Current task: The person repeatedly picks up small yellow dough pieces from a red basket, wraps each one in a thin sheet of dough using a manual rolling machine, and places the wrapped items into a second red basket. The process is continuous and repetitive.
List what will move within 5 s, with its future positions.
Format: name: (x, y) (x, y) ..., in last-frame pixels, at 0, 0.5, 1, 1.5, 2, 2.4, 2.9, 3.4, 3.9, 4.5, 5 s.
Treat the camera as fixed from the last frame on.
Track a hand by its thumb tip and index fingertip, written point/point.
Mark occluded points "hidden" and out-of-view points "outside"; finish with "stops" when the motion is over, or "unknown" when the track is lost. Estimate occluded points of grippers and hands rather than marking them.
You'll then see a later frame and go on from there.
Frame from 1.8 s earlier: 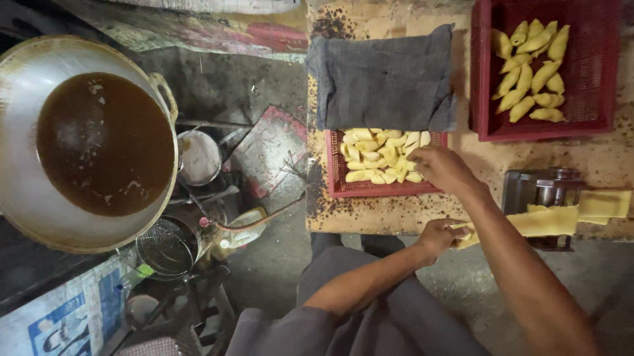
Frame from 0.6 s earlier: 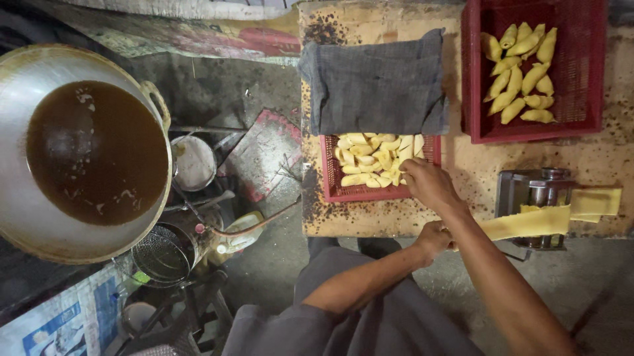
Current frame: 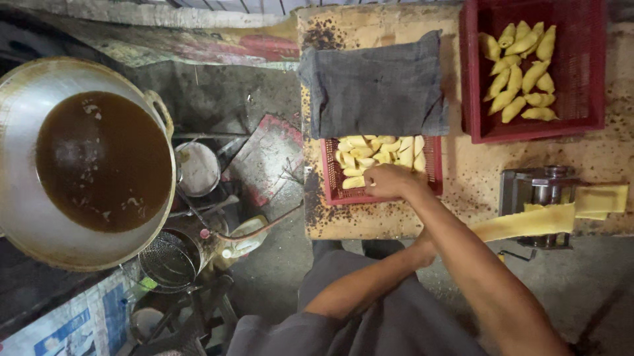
long yellow dough strip: (525, 223) (551, 217) (545, 216) (547, 218) (564, 219) (557, 220) (579, 209) outside (542, 235) (519, 221) (519, 220)
small yellow dough piece: hidden (482, 224) (451, 226) (445, 234) (459, 222) (466, 216) (453, 210) (499, 144) (560, 57) stops
small yellow dough piece: hidden hidden hidden hidden hidden hidden hidden hidden hidden (391, 180) (430, 189)
left hand: (464, 235)/(466, 230) (462, 227)/(468, 221) (465, 223)/(465, 221) (477, 225)/(476, 220) (512, 219)/(484, 233) (525, 210)/(521, 218) (551, 211)/(527, 214) (547, 66)/(532, 99) (492, 259)/(490, 252) (437, 235)/(437, 238) (426, 224)/(427, 223)
right hand: (372, 191)/(371, 185) (502, 230)/(507, 220) (494, 235)/(489, 227) (495, 239)/(477, 227) (531, 232)/(508, 220) (523, 225)/(496, 217) (519, 208)/(506, 205) outside (478, 285)/(459, 280) (401, 179)/(391, 176) (428, 199)/(434, 183)

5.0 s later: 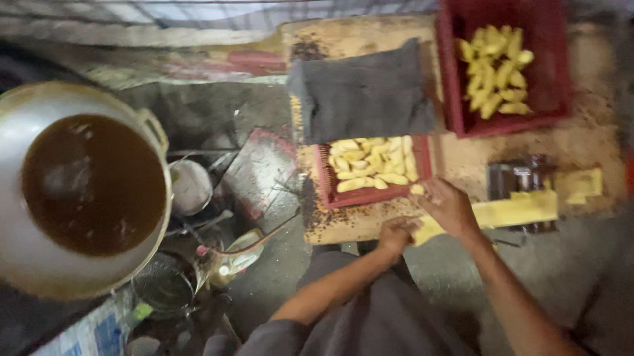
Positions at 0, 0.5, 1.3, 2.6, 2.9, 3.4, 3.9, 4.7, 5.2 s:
long yellow dough strip: (505, 212) (516, 213) (511, 212) (503, 213) (499, 215) (514, 207) (526, 208) (501, 206) (510, 213)
small yellow dough piece: (417, 189) (441, 229) (442, 237) hidden hidden hidden hidden hidden hidden
small yellow dough piece: hidden hidden hidden (387, 185) (379, 182) (432, 205) (450, 231) (437, 237) (429, 240)
left hand: (418, 224)/(419, 223) (425, 225)/(431, 223) (433, 226)/(434, 221) (424, 224)/(426, 225) (421, 219)/(424, 225) (422, 225)/(425, 218) (441, 223)/(433, 226) (418, 211)/(421, 215) (435, 231)/(430, 226)
right hand: (416, 198)/(420, 183) (440, 234)/(451, 224) (441, 235)/(446, 230) (409, 176)/(407, 170) (376, 190)/(388, 184) (439, 207)/(438, 200) (452, 239)/(462, 233) (426, 223)/(420, 228) (450, 241)/(438, 234)

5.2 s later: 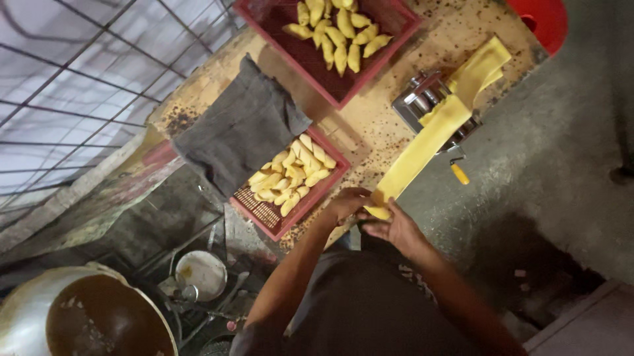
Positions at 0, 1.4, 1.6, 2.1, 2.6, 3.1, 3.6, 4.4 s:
long yellow dough strip: (424, 146) (436, 130) (436, 121) (500, 37) (420, 155) (402, 165) (414, 158) (408, 155)
small yellow dough piece: (377, 212) (382, 184) (372, 202) (334, 115) (286, 5) stops
small yellow dough piece: hidden hidden hidden hidden hidden hidden (309, 193) (348, 206)
left hand: (374, 203)/(373, 198) (379, 162)/(384, 176) (368, 168)/(380, 179) (332, 91)/(372, 80) (378, 221)/(374, 208) (363, 218)/(363, 217) (358, 210)/(360, 207) (352, 202)/(359, 200)
right hand: (387, 205)/(378, 203) (389, 175)/(387, 183) (406, 161)/(393, 171) (624, 32)/(574, 43) (304, 210)/(300, 199) (282, 211)/(280, 199) (307, 198)/(306, 186) (349, 212)/(345, 198)

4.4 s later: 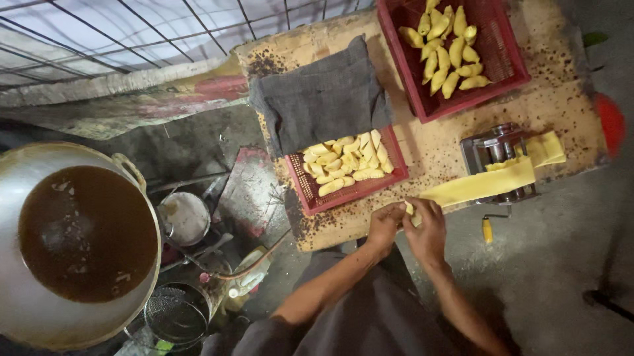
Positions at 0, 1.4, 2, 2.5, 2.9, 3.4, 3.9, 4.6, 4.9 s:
long yellow dough strip: (480, 185) (475, 187) (484, 183) (489, 183) (491, 187) (501, 185) (503, 179) (495, 175) (498, 170)
small yellow dough piece: hidden hidden (413, 216) (405, 210) (406, 233) (418, 230) (421, 216) (418, 209) (416, 206)
left hand: (403, 207)/(409, 208) (408, 217)/(405, 217) (408, 212)/(409, 212) (410, 213)/(413, 217) (415, 217)/(413, 210) (441, 219)/(425, 233) (443, 198)/(445, 206) (447, 180)/(433, 186) (430, 186)/(430, 196)
right hand: (406, 214)/(410, 199) (359, 175)/(372, 166) (421, 223)/(427, 211) (427, 216)/(423, 211) (428, 228)/(418, 222) (447, 222)/(438, 222) (442, 212)/(428, 212) (425, 192)/(430, 182) (447, 195)/(435, 201)

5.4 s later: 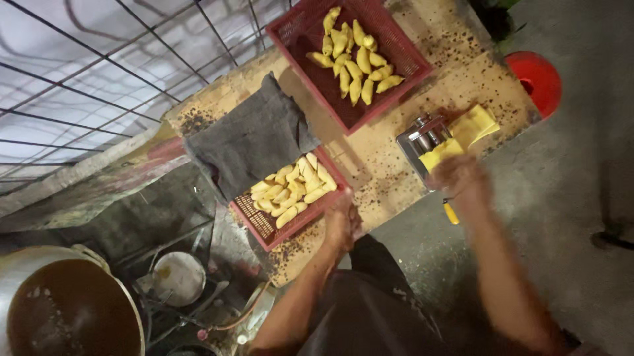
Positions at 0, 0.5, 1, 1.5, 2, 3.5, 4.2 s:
long yellow dough strip: (458, 143) (438, 183) (419, 202) (412, 196) (425, 181) (446, 165) (413, 153)
small yellow dough piece: (363, 175) (348, 132) (331, 87) stops
small yellow dough piece: hidden hidden hidden (325, 202) hidden (390, 212) hidden
left hand: (343, 182)/(344, 206) (431, 229)/(440, 216) (385, 255)/(381, 241) (361, 239)/(362, 233) (356, 225)/(368, 231) (409, 193)/(393, 197) (380, 186)/(394, 178)
right hand: (464, 156)/(449, 161) (422, 237)/(403, 241) (263, 228)/(258, 219) (299, 225)/(300, 211) (365, 235)/(369, 229) (409, 189)/(400, 193) (460, 192)/(445, 199)

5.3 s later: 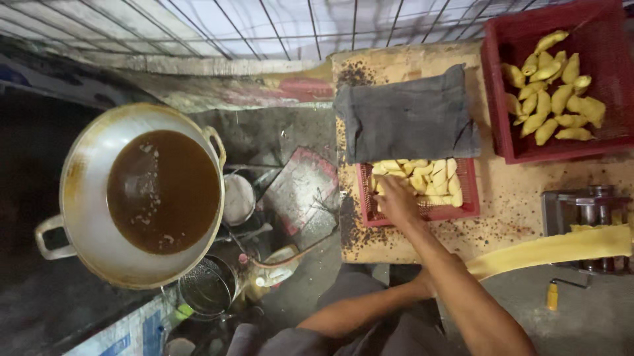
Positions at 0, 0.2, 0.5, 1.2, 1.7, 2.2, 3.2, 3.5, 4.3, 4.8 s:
long yellow dough strip: (550, 249) (553, 250) (551, 244) (556, 239) (566, 235) (575, 247) (583, 242) (608, 234) (556, 261) (552, 255)
small yellow dough piece: hidden hidden hidden (509, 258) (499, 264) (490, 269) (505, 256) (472, 231) (555, 127) (555, 127)
left hand: (469, 280)/(465, 271) (472, 283)/(469, 272) (471, 281)/(470, 268) (458, 249)/(460, 251) (462, 247)/(466, 253) (499, 265)/(488, 259) (526, 245)/(508, 252) (490, 229)/(479, 243) (487, 282)/(489, 268) (474, 265)/(477, 259)
right hand: (378, 195)/(378, 178) (382, 189)/(375, 177) (376, 187)/(373, 180) (515, 265)/(513, 256) (465, 255)/(471, 246) (497, 273)/(492, 266) (523, 249)/(508, 242) (585, 239)/(560, 231) (440, 219)/(460, 207) (438, 199)/(447, 186)

